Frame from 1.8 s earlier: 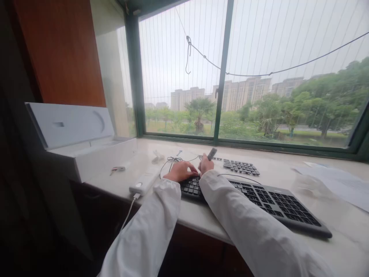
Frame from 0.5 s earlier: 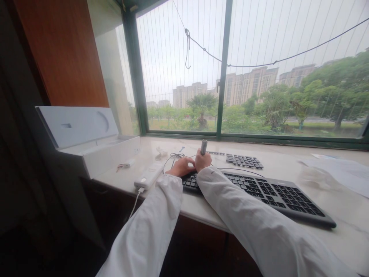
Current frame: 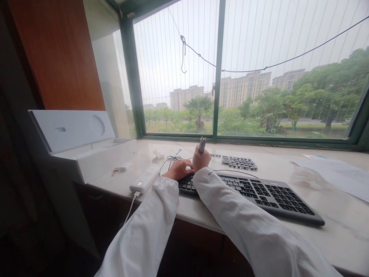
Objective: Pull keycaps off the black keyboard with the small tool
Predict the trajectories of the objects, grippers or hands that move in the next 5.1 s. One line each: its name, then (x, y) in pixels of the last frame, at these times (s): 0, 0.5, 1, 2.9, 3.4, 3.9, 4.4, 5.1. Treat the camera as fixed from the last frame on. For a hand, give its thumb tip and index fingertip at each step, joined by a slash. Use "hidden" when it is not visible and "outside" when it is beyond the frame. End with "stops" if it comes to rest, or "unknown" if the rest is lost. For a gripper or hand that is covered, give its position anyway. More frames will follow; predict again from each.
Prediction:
small dark gray keycap puller tool: (202, 146) (207, 143) (197, 153) (190, 166) (190, 166) (190, 166) (198, 160) (211, 151)
small black keycap: hidden hidden (191, 160) hidden (200, 153) stops
left hand: (193, 170)/(194, 170) (194, 167)/(194, 166) (191, 160)/(192, 159) (196, 154)/(195, 153) (197, 154)/(196, 153) (197, 153)/(196, 151) (189, 144)/(186, 146) (194, 172)/(194, 171)
right hand: (199, 146)/(193, 152) (202, 147)/(200, 153) (192, 161)/(195, 162) (196, 170)/(195, 167) stops

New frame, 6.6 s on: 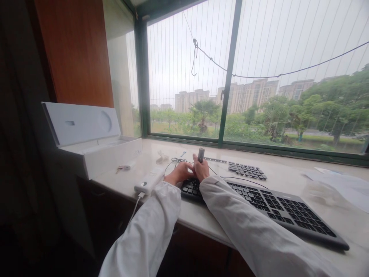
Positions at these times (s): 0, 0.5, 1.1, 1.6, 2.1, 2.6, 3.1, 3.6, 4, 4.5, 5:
small dark gray keycap puller tool: (201, 155) (193, 156) (212, 161) (209, 163) (209, 161) (209, 158) (206, 158) (196, 165) (196, 167) (201, 169) (202, 169)
small black keycap: hidden hidden hidden hidden (204, 168) (202, 166) (200, 166) (187, 158) (192, 157) (196, 156) (200, 156)
right hand: (195, 154)/(195, 165) (188, 154)/(189, 165) (210, 167)/(215, 170) (207, 175)/(214, 173) unknown

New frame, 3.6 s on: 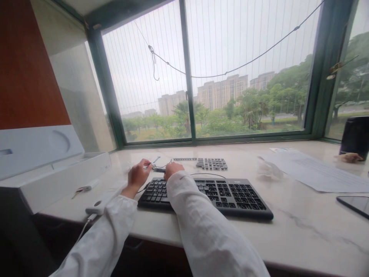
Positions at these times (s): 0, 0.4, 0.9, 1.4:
small dark gray keycap puller tool: (160, 170) (160, 172) (166, 173) (167, 173)
small black keycap: (150, 165) (159, 163) (166, 160) (172, 159)
left hand: (152, 165)/(150, 165) (159, 155)/(156, 155) (168, 156)/(167, 156) (171, 159)/(171, 159)
right hand: (166, 177)/(167, 172) (166, 179)/(166, 172) (172, 175)/(172, 172) (174, 174)/(174, 173)

